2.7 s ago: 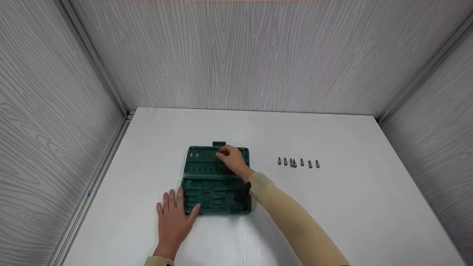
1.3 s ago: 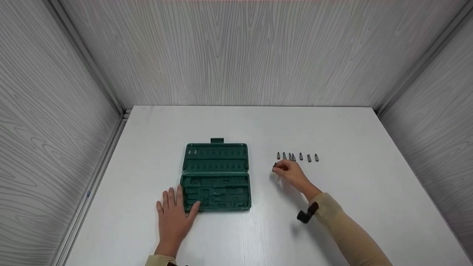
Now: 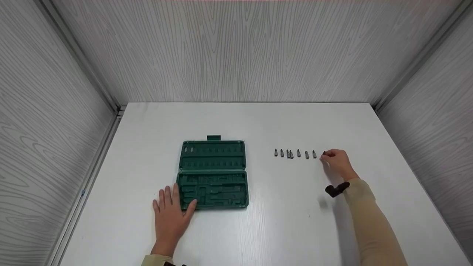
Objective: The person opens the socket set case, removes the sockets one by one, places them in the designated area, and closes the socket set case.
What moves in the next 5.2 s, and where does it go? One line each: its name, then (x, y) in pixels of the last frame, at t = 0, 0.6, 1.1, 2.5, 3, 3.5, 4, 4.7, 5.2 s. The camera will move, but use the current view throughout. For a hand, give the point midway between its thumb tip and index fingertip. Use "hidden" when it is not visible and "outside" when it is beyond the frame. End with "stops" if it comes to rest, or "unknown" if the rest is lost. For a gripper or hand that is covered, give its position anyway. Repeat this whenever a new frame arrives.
right hand: (319, 152) (319, 152) (320, 150) (237, 152) (209, 151) (194, 146) (190, 144) stops

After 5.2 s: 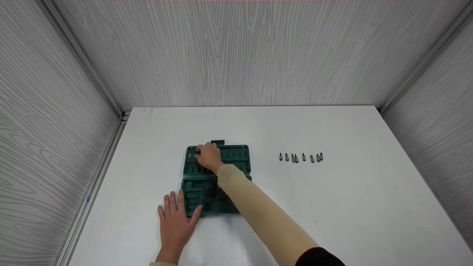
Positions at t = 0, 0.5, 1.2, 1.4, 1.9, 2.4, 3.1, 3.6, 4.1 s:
small metal bit socket: (197, 153) (198, 147) (222, 149) (229, 150) (248, 158) (274, 164) (318, 163) (332, 157) (331, 156)
right hand: (193, 149) (195, 145) (218, 148) (224, 150) (243, 157) (269, 163) (313, 162) (327, 156) (326, 156)

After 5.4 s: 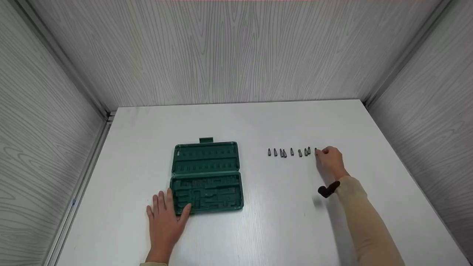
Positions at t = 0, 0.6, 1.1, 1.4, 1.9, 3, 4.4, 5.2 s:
right hand: (315, 150) (304, 155) (282, 159) (268, 161) (243, 163) (192, 163) (175, 148) (175, 148)

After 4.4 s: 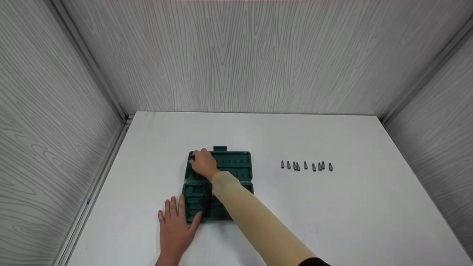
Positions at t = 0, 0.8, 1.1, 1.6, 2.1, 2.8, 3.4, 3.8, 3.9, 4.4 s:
small metal bit socket: (192, 158) (192, 158) (192, 157) (192, 156) (193, 151) (208, 152) (227, 160) (250, 168) (255, 168) (285, 172)
right hand: (189, 154) (189, 154) (189, 154) (190, 155) (190, 151) (204, 152) (222, 159) (245, 167) (250, 168) (280, 172)

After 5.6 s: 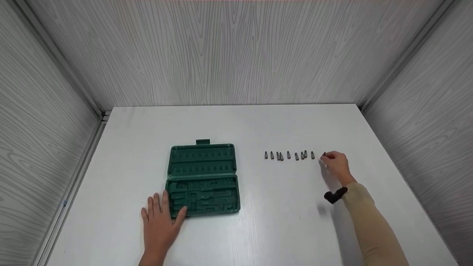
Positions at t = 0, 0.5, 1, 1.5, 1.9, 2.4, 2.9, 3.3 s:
right hand: (318, 153) (318, 154) (318, 154) (324, 153) (308, 154) (269, 157) (244, 155) unknown

